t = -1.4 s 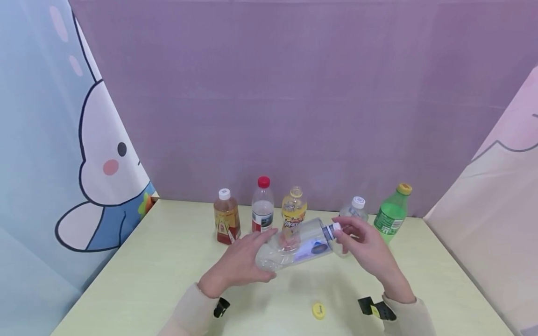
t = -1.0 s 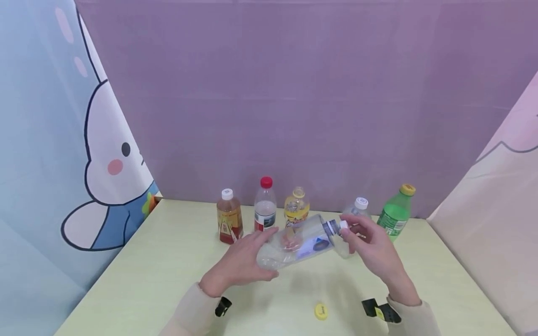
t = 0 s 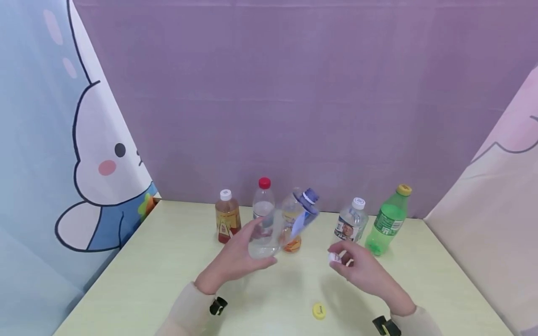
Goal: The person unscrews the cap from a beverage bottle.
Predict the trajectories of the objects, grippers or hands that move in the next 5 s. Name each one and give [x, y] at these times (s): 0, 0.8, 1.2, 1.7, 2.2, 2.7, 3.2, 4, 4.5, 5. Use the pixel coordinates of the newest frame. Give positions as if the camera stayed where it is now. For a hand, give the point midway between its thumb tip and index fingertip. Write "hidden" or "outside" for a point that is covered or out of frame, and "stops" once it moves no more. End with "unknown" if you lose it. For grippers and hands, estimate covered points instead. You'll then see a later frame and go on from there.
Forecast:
large clear bottle with blue neck: [276, 232] [269, 235] [271, 233] [274, 233] [285, 235] [297, 242] [301, 243] [319, 231] [326, 223] [323, 216]
white bottle cap: [334, 258] [337, 294] [339, 297] stops
left hand: [269, 239] [265, 240] [266, 239] [272, 239] [280, 244] [291, 250] [292, 251] [267, 214] [264, 198] [262, 194]
right hand: [328, 259] [333, 297] [335, 303] [329, 268] [308, 236] [300, 229] [306, 230] [320, 217] [326, 209] [323, 203]

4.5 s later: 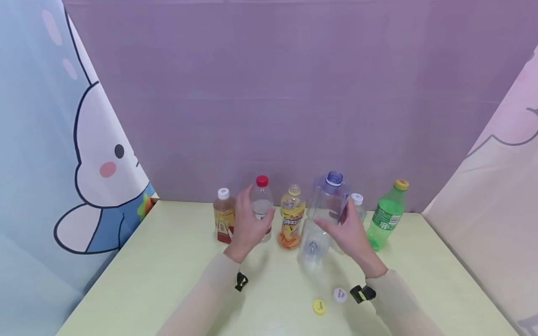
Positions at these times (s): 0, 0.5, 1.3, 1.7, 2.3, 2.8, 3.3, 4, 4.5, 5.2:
clear bottle with red and white label: [261, 209] [262, 209] [261, 213] [259, 216] [259, 220] [259, 226] [259, 232] [261, 243] [263, 253] [258, 259]
red bottle cap: [262, 180] [262, 180] [261, 186] [258, 189] [258, 191] [262, 195] [263, 199] [279, 220] [295, 236] [304, 251]
left hand: [261, 196] [260, 192] [261, 198] [259, 202] [260, 205] [262, 210] [265, 214] [272, 233] [284, 246] [288, 254]
right hand: [324, 206] [321, 200] [318, 201] [315, 203] [318, 204] [322, 210] [333, 210] [332, 223] [314, 234] [304, 249]

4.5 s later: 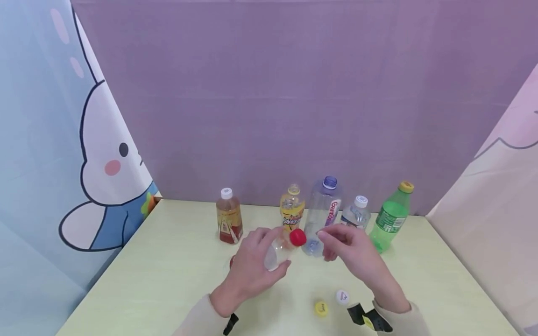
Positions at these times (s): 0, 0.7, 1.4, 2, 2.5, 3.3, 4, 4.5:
red bottle cap: [298, 237] [307, 252] [307, 254] [307, 250] [306, 249] [304, 247] [303, 250] [305, 246]
left hand: [286, 247] [291, 255] [292, 257] [293, 257] [291, 256] stops
right hand: [317, 236] [307, 250] [303, 251] [299, 254] [299, 253] [294, 252] [299, 244] [296, 247]

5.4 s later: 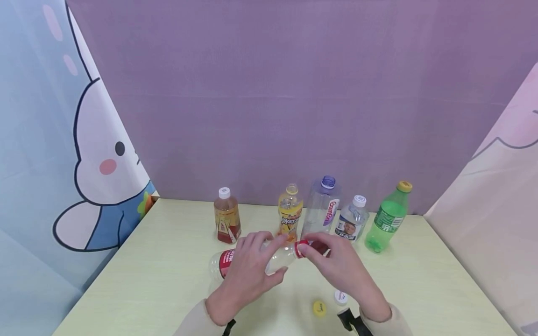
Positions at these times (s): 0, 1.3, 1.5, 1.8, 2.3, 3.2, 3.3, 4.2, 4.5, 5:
clear bottle with red and white label: [255, 259] [253, 258] [254, 258] [253, 258] [251, 256] [260, 245] [259, 244] [256, 230] [256, 226] [255, 219]
red bottle cap: [303, 247] [302, 245] [303, 245] [306, 243] [312, 241] [313, 263] [314, 266] [318, 286] stops
left hand: [286, 254] [284, 253] [284, 252] [283, 251] [279, 246] [275, 236] [274, 235] [265, 220] [261, 212] [258, 202]
right hand: [296, 245] [295, 247] [297, 247] [300, 245] [307, 244] [309, 267] [309, 270] [316, 293] stops

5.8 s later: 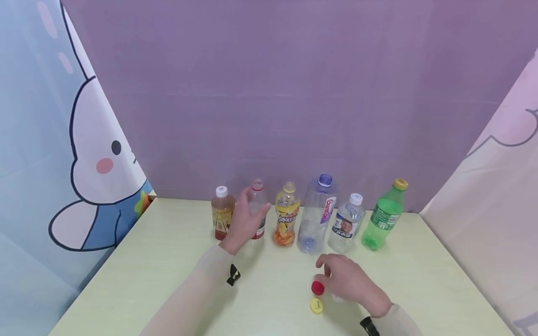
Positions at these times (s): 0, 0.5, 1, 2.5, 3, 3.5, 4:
green soda bottle with yellow cap: [384, 215] [384, 215] [384, 215] [384, 214] [381, 221] [379, 230] [365, 236]
right hand: [314, 275] [324, 249] [353, 219] [390, 202] [388, 208] [387, 215] [372, 217]

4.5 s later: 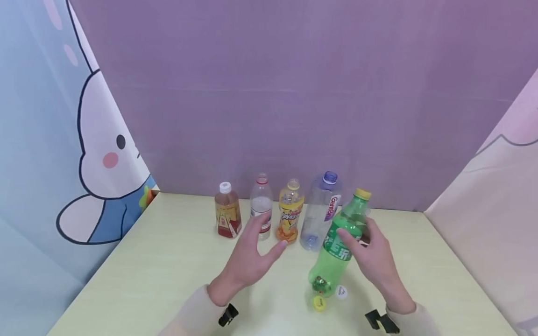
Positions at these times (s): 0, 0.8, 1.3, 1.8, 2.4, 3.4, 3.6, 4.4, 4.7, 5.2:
green soda bottle with yellow cap: [340, 243] [311, 248] [307, 243] [304, 245] [296, 246] [294, 246] stops
left hand: [277, 226] [300, 253] [302, 250] [299, 248] [286, 250] [283, 248] stops
right hand: [345, 224] [318, 231] [314, 229] [316, 229] [340, 221] [339, 232] stops

